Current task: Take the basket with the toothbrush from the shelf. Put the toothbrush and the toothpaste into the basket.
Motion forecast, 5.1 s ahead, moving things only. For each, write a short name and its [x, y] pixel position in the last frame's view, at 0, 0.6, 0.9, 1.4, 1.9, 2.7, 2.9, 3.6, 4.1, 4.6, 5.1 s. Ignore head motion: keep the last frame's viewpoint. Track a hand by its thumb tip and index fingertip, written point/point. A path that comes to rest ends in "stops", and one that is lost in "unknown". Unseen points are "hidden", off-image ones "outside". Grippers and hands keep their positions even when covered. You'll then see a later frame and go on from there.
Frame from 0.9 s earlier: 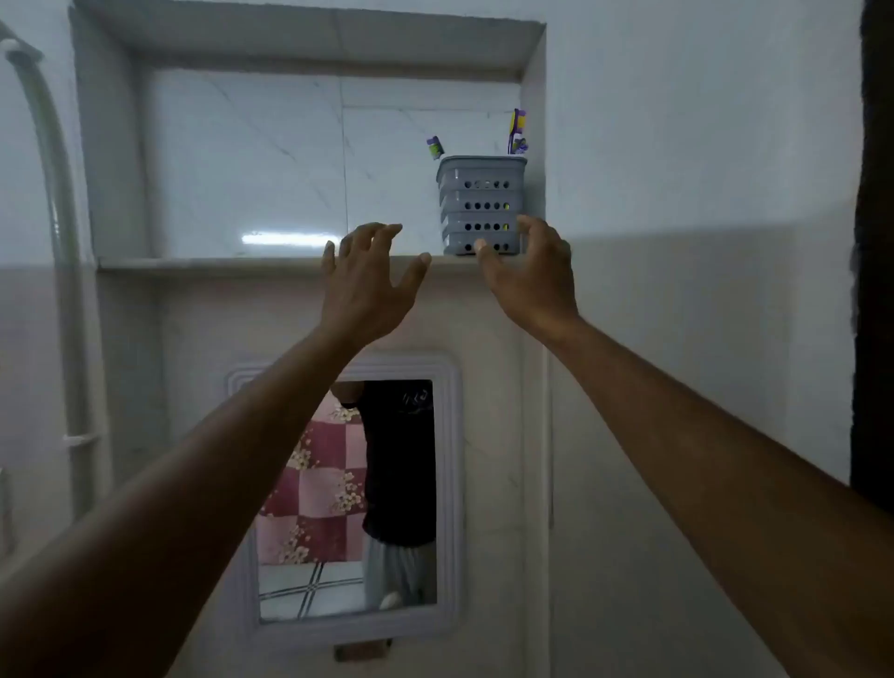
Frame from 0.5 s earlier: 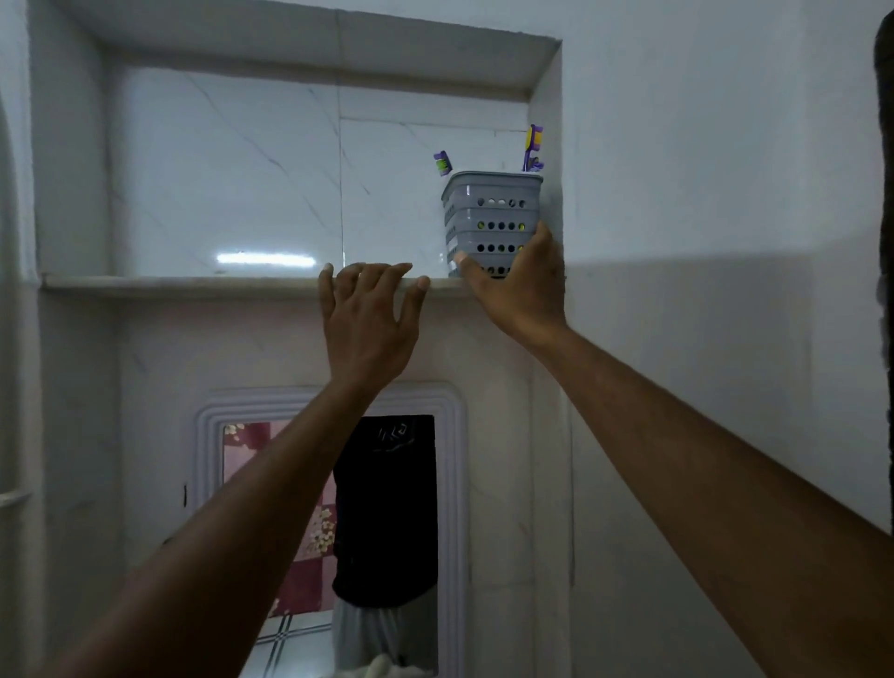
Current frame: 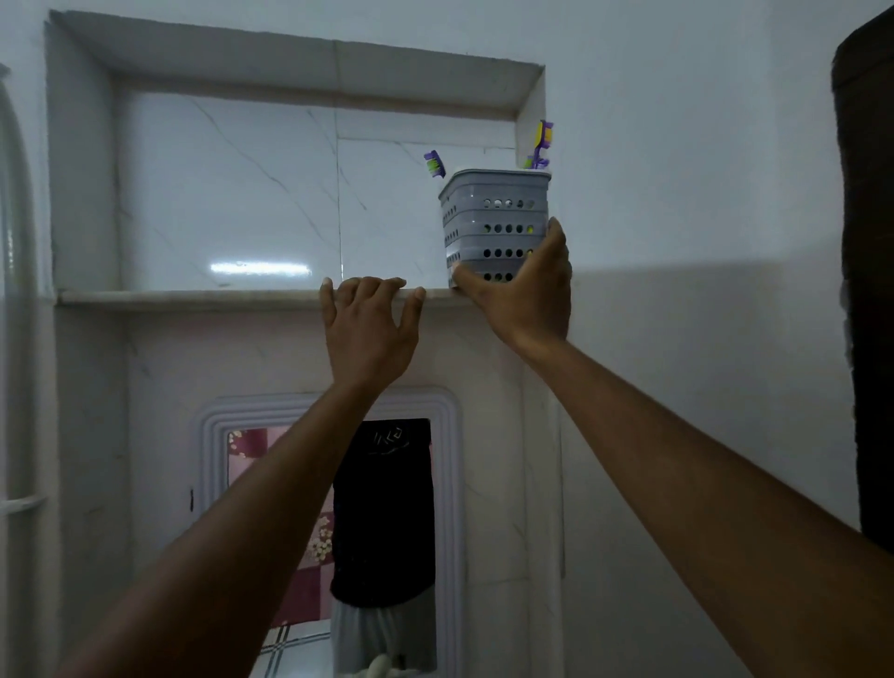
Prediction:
gray perforated basket with toothbrushes: [496, 226] [572, 413] [600, 665] outside outside outside outside outside outside outside outside
left hand: [417, 290]/[401, 284] [466, 440]/[433, 405] outside/[406, 650] outside outside outside outside outside outside outside outside
right hand: [455, 265]/[547, 222] [519, 495]/[607, 398] outside/[641, 645] outside outside outside outside outside outside outside outside

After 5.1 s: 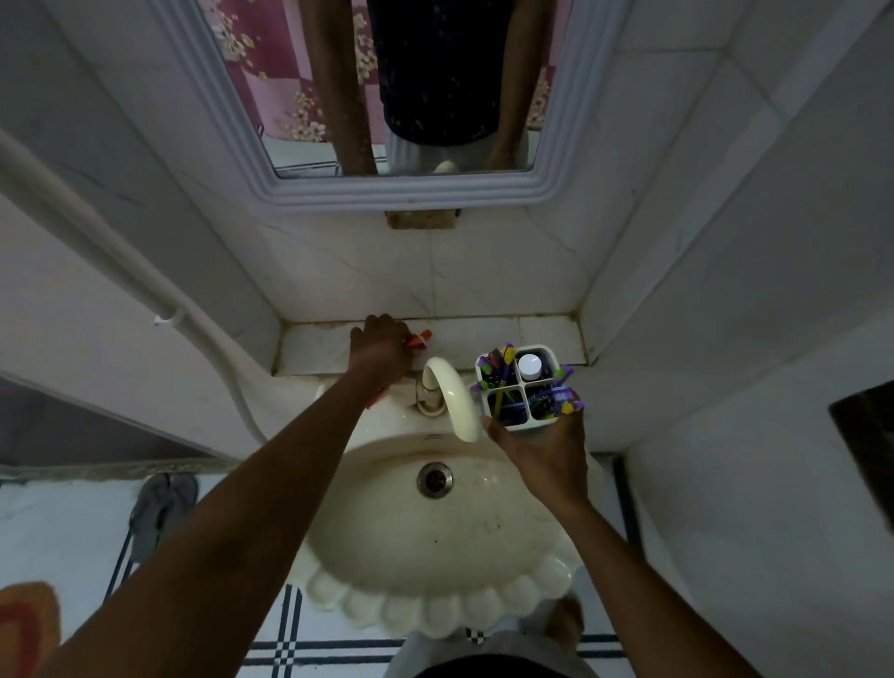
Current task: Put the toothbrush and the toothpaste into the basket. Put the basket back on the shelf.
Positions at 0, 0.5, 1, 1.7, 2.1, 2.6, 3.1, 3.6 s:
gray perforated basket with toothbrushes: [522, 391] [526, 394] [533, 395] [527, 396] [561, 368] outside hidden hidden
purple and red toothpaste tube with white cap: [529, 368] [533, 370] [534, 371] [535, 370] [574, 312] hidden hidden hidden
red toothpaste tube with red cap: [408, 347] [513, 329] [552, 421] [523, 419] [557, 372] hidden hidden hidden
left hand: [418, 345]/[402, 339] [467, 304]/[455, 258] [525, 405]/[526, 373] [486, 367]/[477, 350] [462, 328]/[440, 294] outside unknown
right hand: [482, 420]/[542, 386] [484, 424]/[554, 393] [488, 427]/[561, 390] [480, 430]/[567, 385] [517, 379]/[605, 337] unknown

